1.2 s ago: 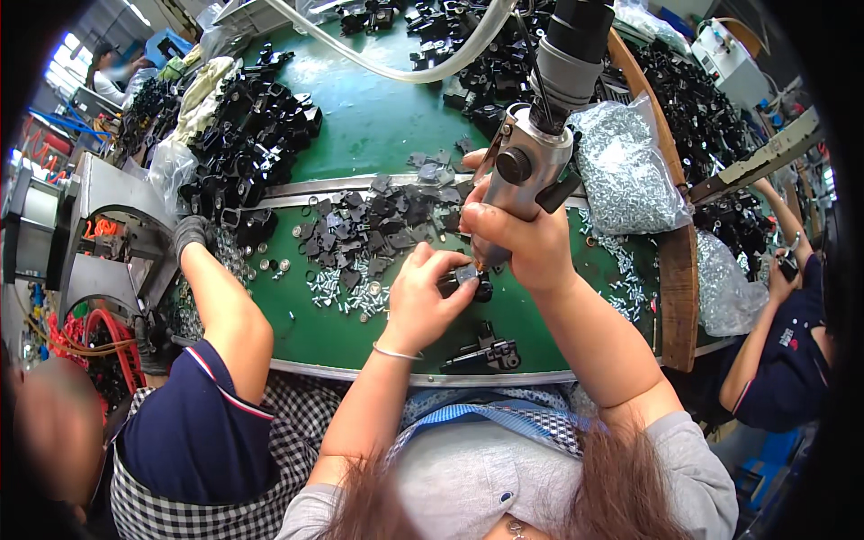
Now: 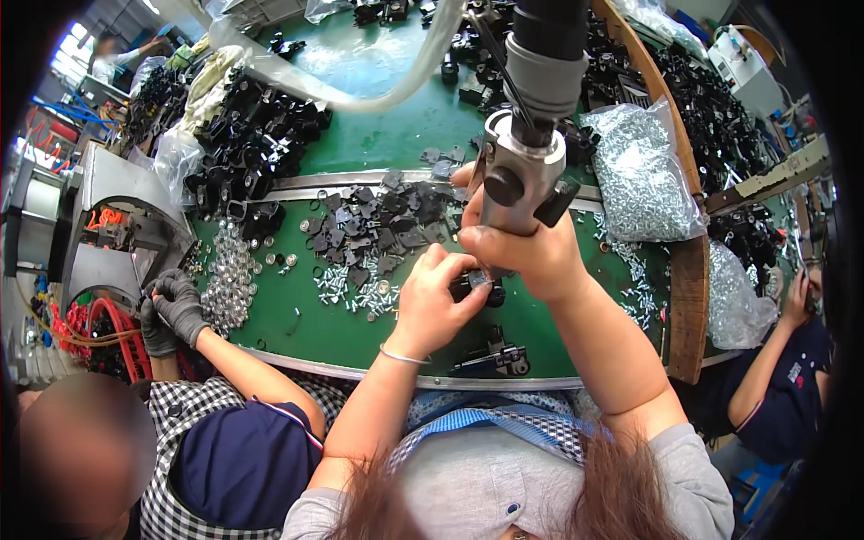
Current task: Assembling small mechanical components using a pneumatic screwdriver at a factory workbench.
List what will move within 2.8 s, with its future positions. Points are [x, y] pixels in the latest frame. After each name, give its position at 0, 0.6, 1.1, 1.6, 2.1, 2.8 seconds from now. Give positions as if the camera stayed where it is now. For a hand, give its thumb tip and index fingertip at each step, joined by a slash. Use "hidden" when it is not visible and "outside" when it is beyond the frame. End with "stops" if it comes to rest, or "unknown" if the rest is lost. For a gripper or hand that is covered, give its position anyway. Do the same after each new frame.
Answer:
silver and black pneumatic screwdriver: [527, 146] [573, 151] [571, 154] [562, 152] [541, 163] [629, 163]
small black latch assembly: [477, 288] [476, 286] [476, 285] [477, 284] [478, 289] [478, 79]
right hand: [470, 242]/[470, 229] [494, 228]/[487, 209] [490, 230]/[485, 199] [490, 234]/[483, 205] [470, 240]/[484, 225] [570, 196]/[586, 149]

